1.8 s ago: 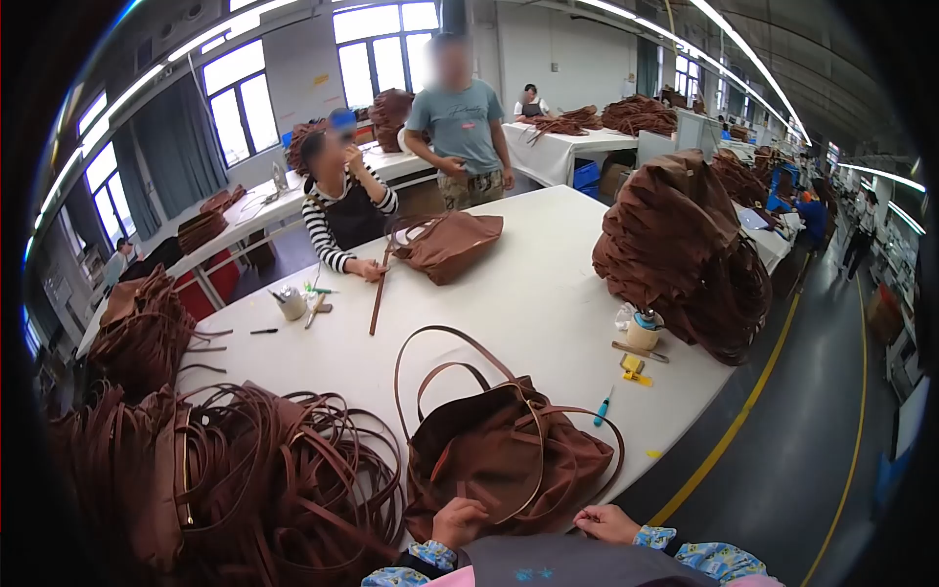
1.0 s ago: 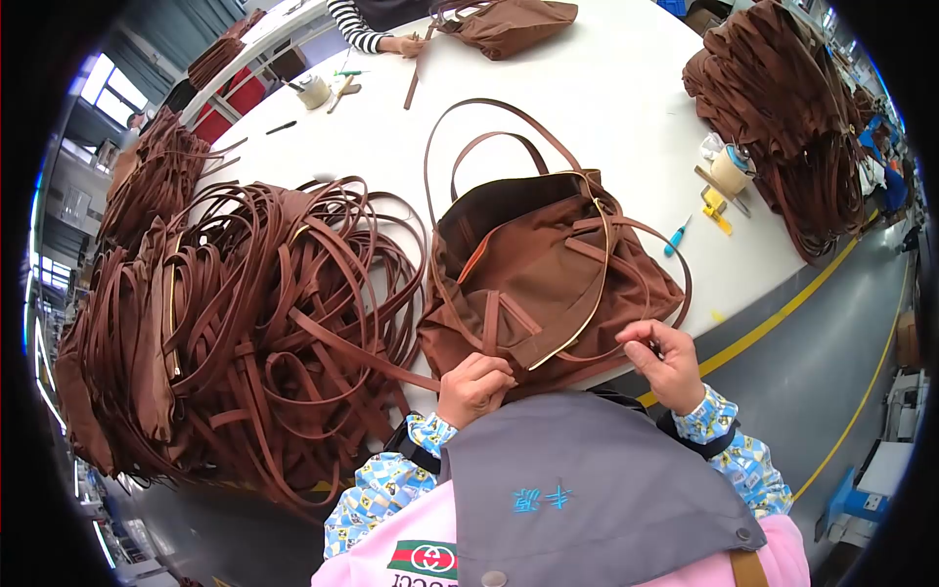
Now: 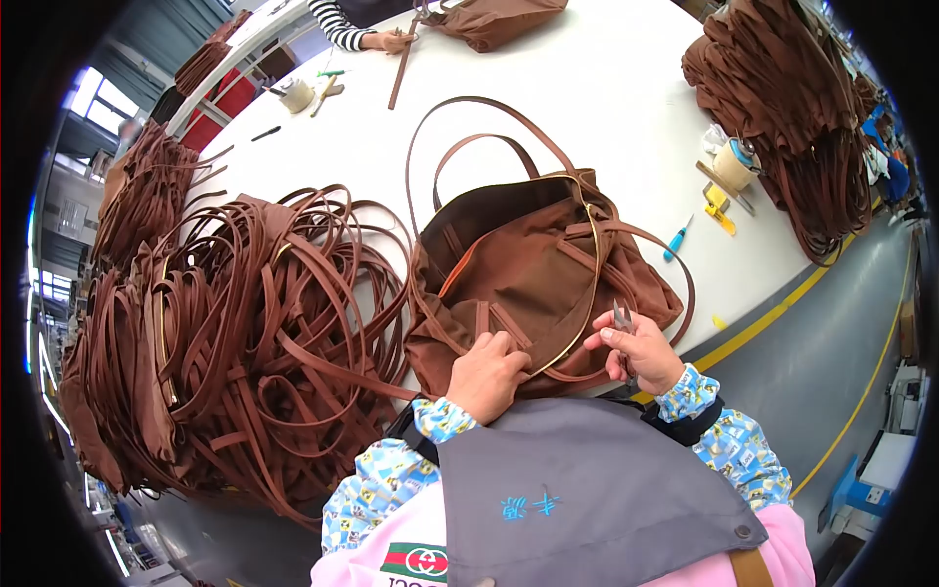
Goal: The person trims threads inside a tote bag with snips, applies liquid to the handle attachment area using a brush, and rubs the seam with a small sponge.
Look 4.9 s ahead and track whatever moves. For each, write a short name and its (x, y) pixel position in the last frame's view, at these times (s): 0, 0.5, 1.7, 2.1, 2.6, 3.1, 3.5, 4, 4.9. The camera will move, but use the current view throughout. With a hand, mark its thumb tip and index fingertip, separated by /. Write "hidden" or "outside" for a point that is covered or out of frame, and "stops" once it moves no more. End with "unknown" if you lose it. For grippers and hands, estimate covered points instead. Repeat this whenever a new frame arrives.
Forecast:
brown zippered tote bag: (536, 286) (532, 288) (530, 311) (522, 310) (516, 307) (532, 305) (540, 308) (538, 304) (551, 309)
metal thread snips: (624, 330) (621, 320) (634, 239) (646, 245) (657, 278) (666, 306) (666, 302) (653, 320) (647, 358)
left hand: (522, 378)/(526, 363) (453, 423)/(457, 427) (503, 441)/(479, 448) (484, 422)/(466, 434) (444, 383)/(429, 386) (586, 370)/(565, 297) (576, 386)/(556, 313) (573, 388)/(547, 309) (592, 361)/(606, 324)
right hand: (605, 329)/(599, 326) (604, 327)/(601, 324) (602, 247)/(632, 229) (621, 268)/(629, 249) (632, 288)/(638, 273) (642, 318)/(648, 305) (644, 306)/(651, 305) (623, 342)/(636, 306) (624, 397)/(625, 364)

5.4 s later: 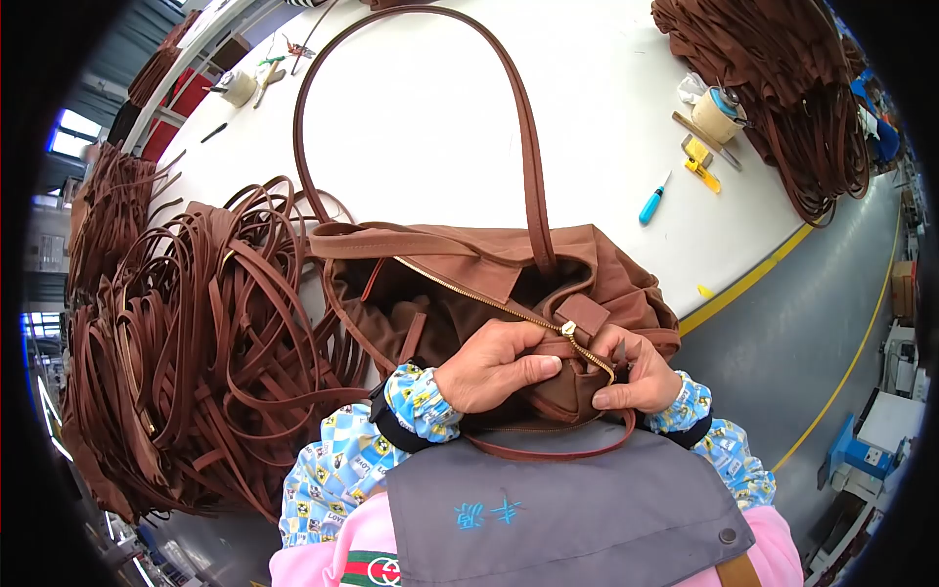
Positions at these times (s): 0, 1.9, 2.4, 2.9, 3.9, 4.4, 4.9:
brown zippered tote bag: (499, 316) hidden hidden (656, 338) (509, 323) stops
metal thread snips: (621, 361) hidden hidden hidden (596, 379) stops

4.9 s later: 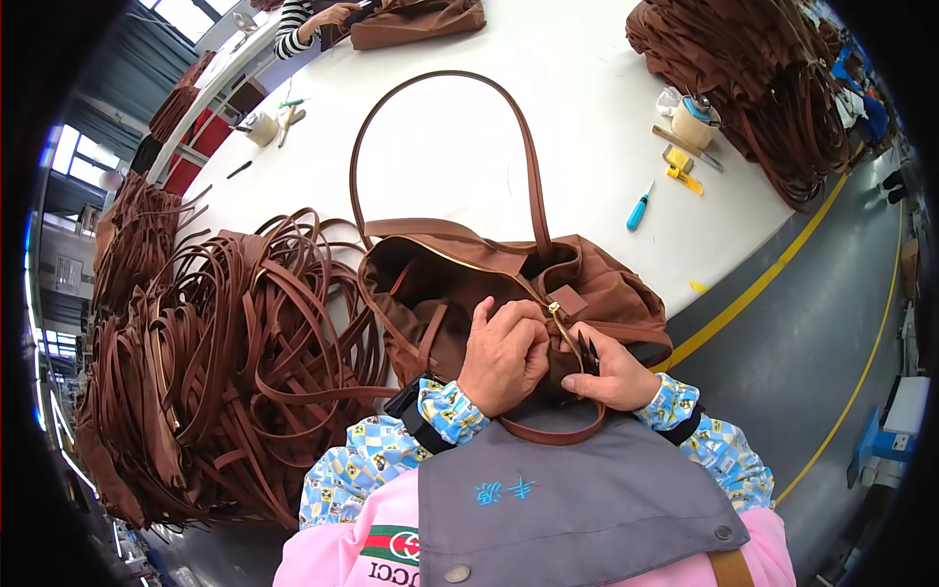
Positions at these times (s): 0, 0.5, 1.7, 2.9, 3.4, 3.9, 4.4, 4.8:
brown zippered tote bag: (511, 305) (509, 308) (495, 308) (492, 308) (486, 306) stops
metal thread snips: (587, 352) (594, 352) (572, 340) hidden (605, 290) (559, 302) (598, 282) (567, 301)
left hand: (539, 344)/(541, 340) (560, 367)/(536, 319) (571, 362)/(549, 310) (572, 355)/(550, 308) (563, 346)/(550, 321) (537, 384)/(557, 368) (535, 411)/(565, 385) (540, 404)/(570, 383)
right hand: (563, 385)/(561, 353) (570, 382)/(566, 353) (590, 350)/(594, 348) (586, 343)/(584, 338) (587, 308)/(604, 287) (554, 310)/(556, 285) (579, 296)/(580, 271) (569, 309)/(570, 272)

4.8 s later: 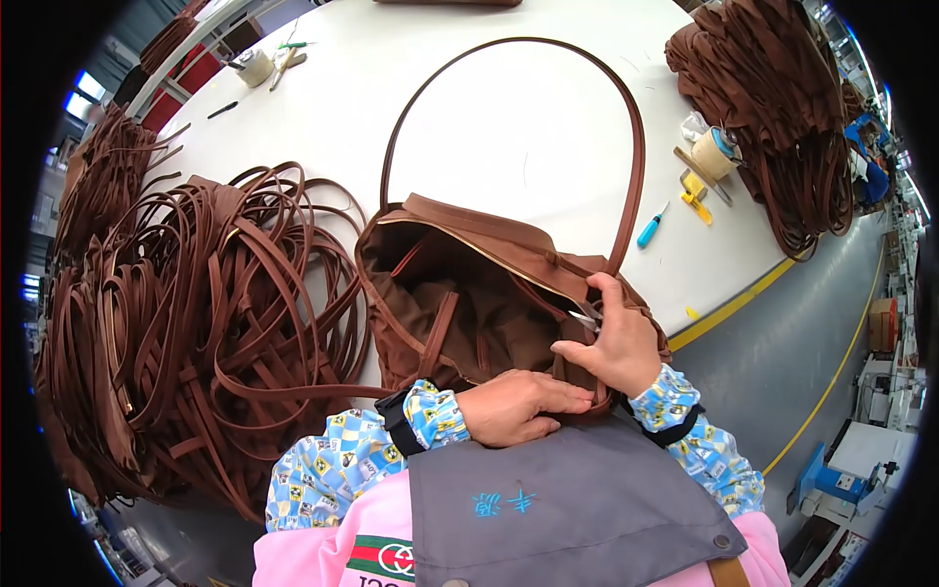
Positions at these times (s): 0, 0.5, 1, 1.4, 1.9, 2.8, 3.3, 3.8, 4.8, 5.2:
brown zippered tote bag: (499, 308) (500, 300) (517, 297) (516, 295) (519, 294) (511, 303) (509, 298) (468, 234) (461, 269) (458, 273)
metal thread snips: (588, 318) (653, 278) (681, 281) (676, 299) (670, 308) (650, 311) (649, 310) (680, 225) (605, 299) (616, 277)
left hand: (552, 425)/(586, 406) (573, 354)/(573, 347) (611, 358)/(614, 308) (569, 314)/(576, 292) (568, 300)/(582, 326) (519, 340)/(515, 335) (564, 334)/(560, 340) (536, 227)/(543, 249) (521, 286)/(525, 296) (525, 286)/(529, 292)
right hand: (589, 327)/(597, 290) (620, 311)/(617, 245) (657, 306)/(634, 257) (644, 319)/(623, 278) (636, 333)/(631, 278) (621, 343)/(608, 287) (622, 338)/(606, 288) (640, 254)/(576, 227) (580, 306)/(567, 296) (606, 282)/(616, 258)

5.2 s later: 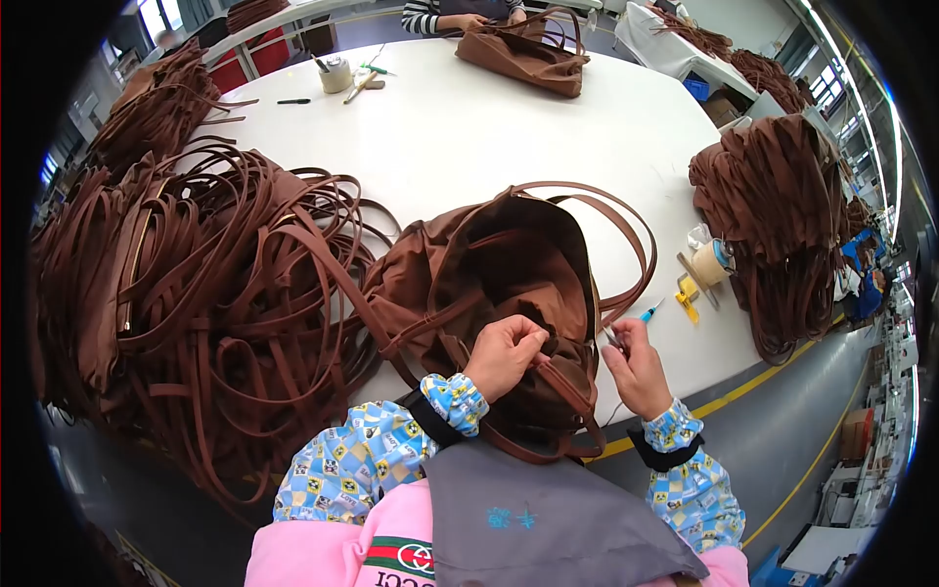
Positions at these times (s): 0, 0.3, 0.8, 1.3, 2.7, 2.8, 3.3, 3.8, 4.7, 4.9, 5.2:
brown zippered tote bag: (491, 311) (491, 306) (496, 296) (496, 298) (488, 291) (491, 291) (498, 295) (495, 309) (492, 311) (488, 315) (476, 319)
metal thread snips: (615, 340) (586, 340) (576, 329) (597, 322) (603, 305) (596, 337) (583, 392) (516, 331) (538, 396) (517, 422) (522, 424)
left hand: (544, 334)/(544, 339) (543, 324)/(539, 325) (553, 328)/(551, 322) (553, 330)/(564, 311) (533, 299)/(534, 302) (522, 297)/(524, 301) (563, 360)/(551, 342) (586, 403)/(566, 383) (472, 401)/(466, 380) (466, 404)/(454, 397) (463, 416)/(448, 400)
right hand: (607, 343)/(617, 326) (561, 345)/(574, 324) (561, 331)/(562, 317) (570, 320)/(576, 327) (582, 317)/(595, 304) (574, 339)/(588, 329) (568, 391)/(572, 376) (513, 338)/(511, 339) (519, 404)/(534, 394) (519, 405)/(525, 403) (517, 407)/(521, 403)

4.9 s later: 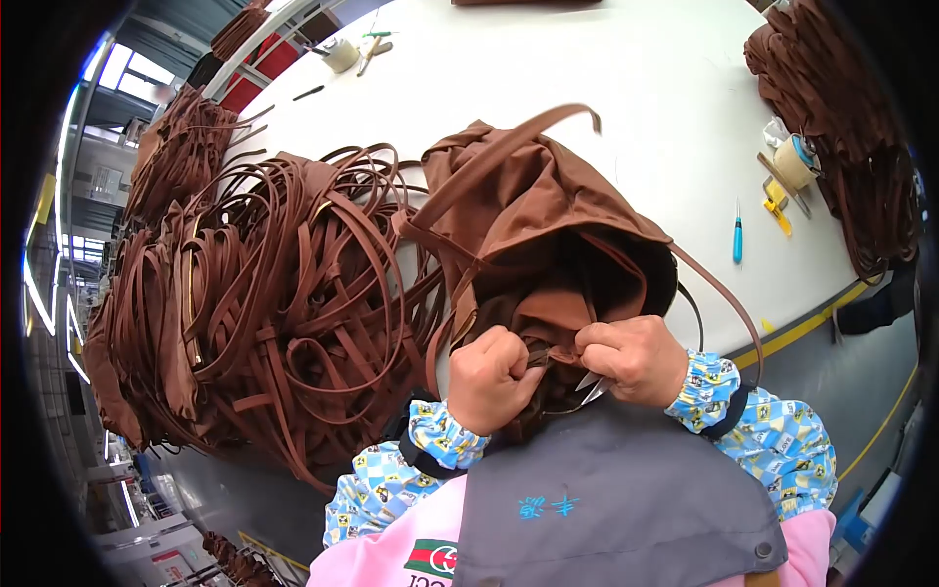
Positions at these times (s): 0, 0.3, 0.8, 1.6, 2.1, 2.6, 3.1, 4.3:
brown zippered tote bag: (546, 264) (533, 270) (526, 270) (539, 268) (526, 272) (519, 270) stops
metal thread snips: (593, 386) (599, 387) (597, 343) (606, 358) (581, 359) (554, 362) (571, 374) hidden
left hand: (535, 369)/(517, 367) (532, 384)/(511, 371) (543, 380)/(528, 341) (546, 363)/(539, 360) (536, 357)/(529, 359) (532, 363)/(526, 365) (536, 373)/(529, 374) (538, 374)/(534, 370)
right hand: (595, 364)/(600, 363) (594, 366)/(596, 362) (570, 352)/(580, 339) (584, 362)/(584, 354) (578, 376)/(588, 338) (587, 369)/(581, 357) (591, 379)/(596, 367) (565, 387)/(572, 370)

